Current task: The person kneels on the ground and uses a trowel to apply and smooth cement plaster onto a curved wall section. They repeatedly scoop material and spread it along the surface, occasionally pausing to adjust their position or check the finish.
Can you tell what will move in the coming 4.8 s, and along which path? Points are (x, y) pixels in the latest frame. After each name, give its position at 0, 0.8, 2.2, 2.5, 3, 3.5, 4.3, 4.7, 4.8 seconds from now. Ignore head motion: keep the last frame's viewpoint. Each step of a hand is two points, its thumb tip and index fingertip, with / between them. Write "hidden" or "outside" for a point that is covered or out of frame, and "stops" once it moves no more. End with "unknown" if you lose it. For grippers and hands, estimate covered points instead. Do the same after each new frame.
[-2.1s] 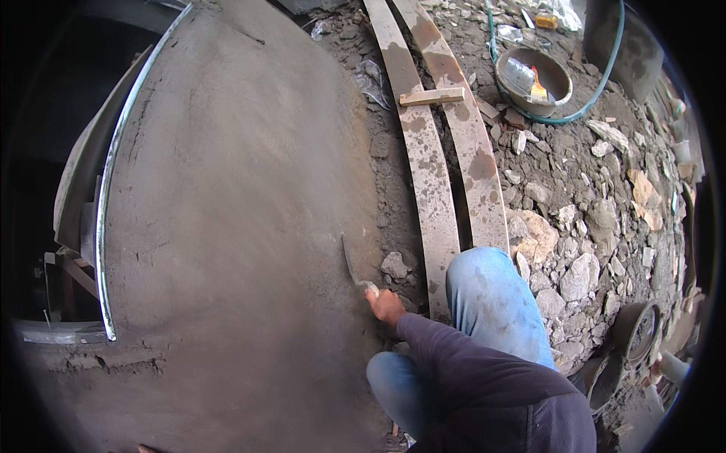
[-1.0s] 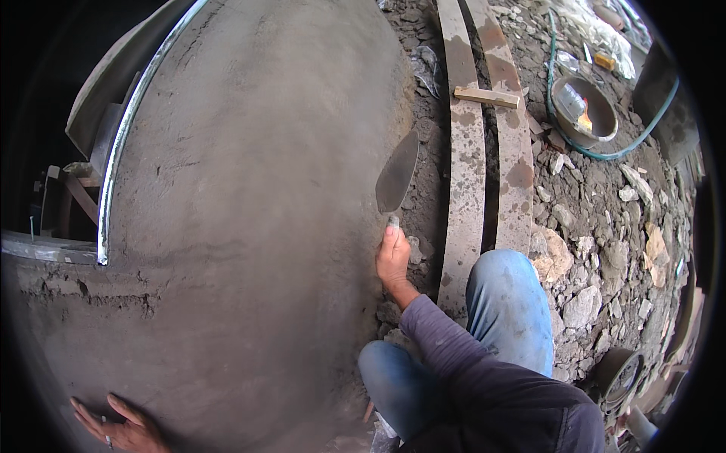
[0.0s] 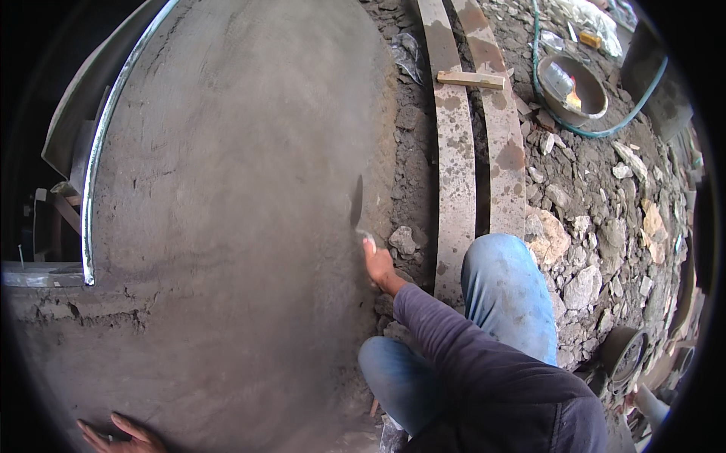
pointed steel trowel: (357, 213) (382, 173) (367, 197) (363, 210) (366, 168) (358, 199) (370, 219) (364, 200) (338, 174)
right hand: (371, 236)/(372, 250) (383, 220)/(376, 233) (384, 216)/(385, 230) (375, 222)/(379, 236) (371, 216)/(371, 234) (353, 216)/(362, 239) (376, 236)/(379, 262) (377, 227)/(382, 250) (378, 216)/(385, 232)

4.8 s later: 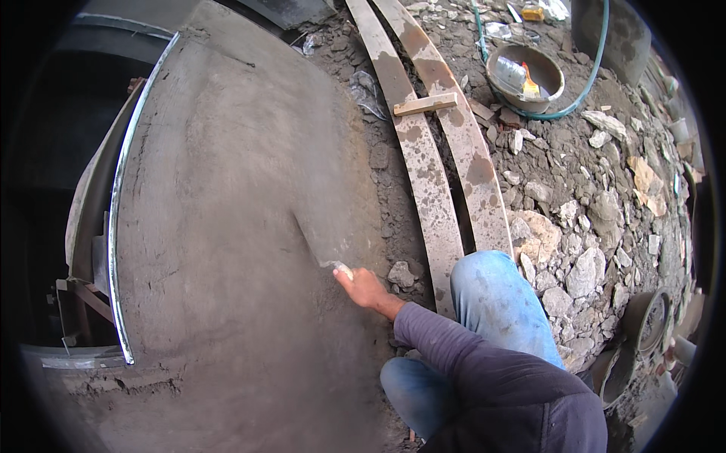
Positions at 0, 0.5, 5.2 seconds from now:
pointed steel trowel: (312, 249) (365, 271) (323, 119)
right hand: (350, 277)/(363, 286) (365, 279)/(377, 296) (326, 124)/(335, 136)

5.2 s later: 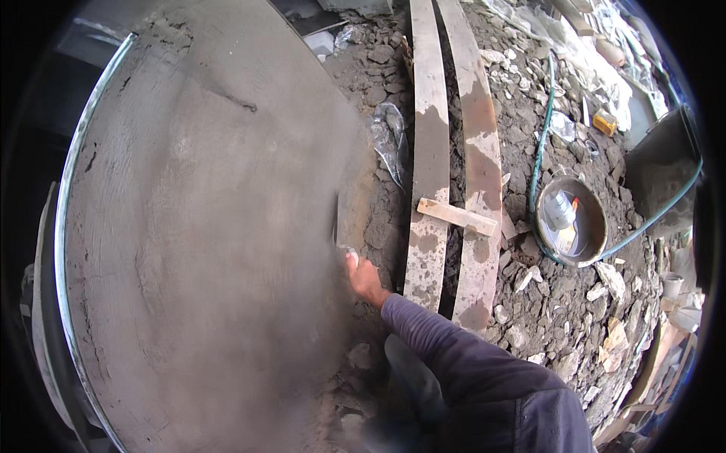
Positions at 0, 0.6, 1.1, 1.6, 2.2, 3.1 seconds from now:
pointed steel trowel: (338, 230) (359, 210) (345, 212) (344, 230) (343, 189) (361, 162)
right hand: (341, 249)/(346, 261) (359, 253)/(353, 266) (351, 245)/(349, 265) (353, 247)/(360, 256) (354, 218)/(356, 227) (352, 201)/(353, 216)

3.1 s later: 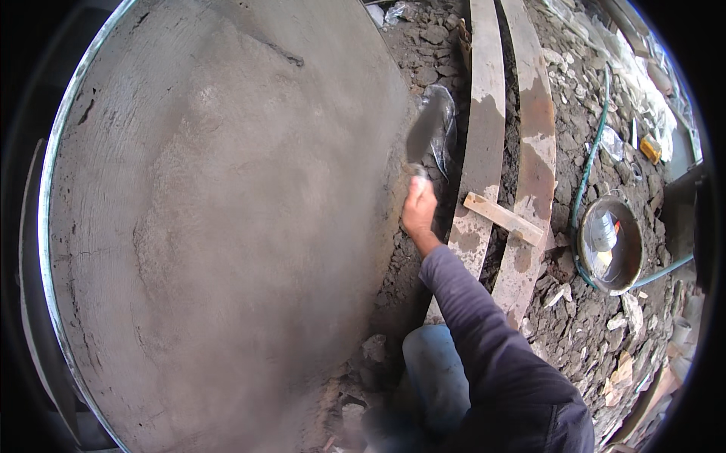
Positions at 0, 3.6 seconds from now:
pointed steel trowel: (421, 143) (388, 165)
right hand: (407, 185)/(403, 201) (396, 192)/(391, 214)

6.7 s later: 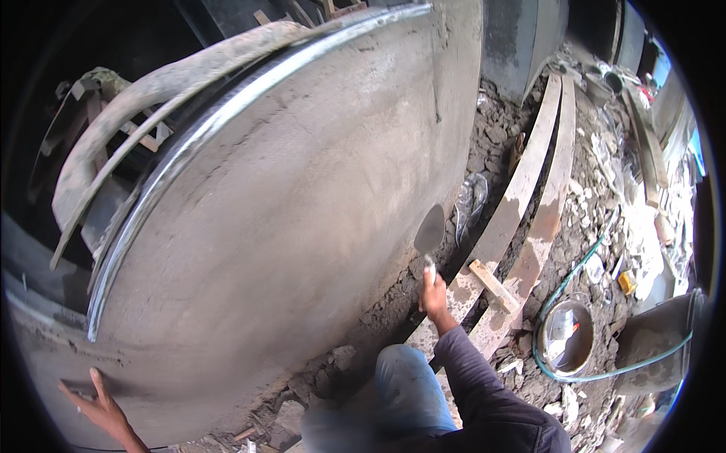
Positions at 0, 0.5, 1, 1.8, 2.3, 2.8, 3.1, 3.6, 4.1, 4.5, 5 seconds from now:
pointed steel trowel: (429, 239) (358, 447) outside outside (389, 448) (474, 329) (472, 247) (452, 209) (463, 222) (461, 226) (463, 199)
right hand: (427, 269)/(423, 284) outside outside outside outside (474, 366)/(469, 366) (473, 275)/(466, 281) (460, 237)/(457, 242) (463, 233)/(460, 244) (453, 242)/(450, 251) (462, 218)/(459, 229)

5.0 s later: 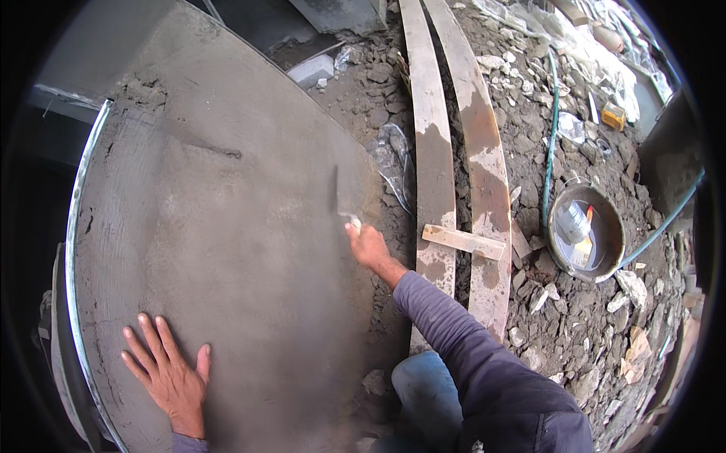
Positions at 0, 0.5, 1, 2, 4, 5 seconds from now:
pointed steel trowel: (337, 199) (313, 147) (338, 141) (351, 167) (319, 256) (335, 300)
left hand: (202, 346)/(155, 318) (199, 338)/(151, 309) (199, 325)/(155, 301) (193, 339)/(151, 313) (209, 341)/(168, 319) unknown
right hand: (348, 224)/(361, 232) (341, 181)/(353, 186) (353, 168)/(365, 173) (359, 177)/(377, 185) (346, 286)/(356, 291) (343, 317)/(350, 323)

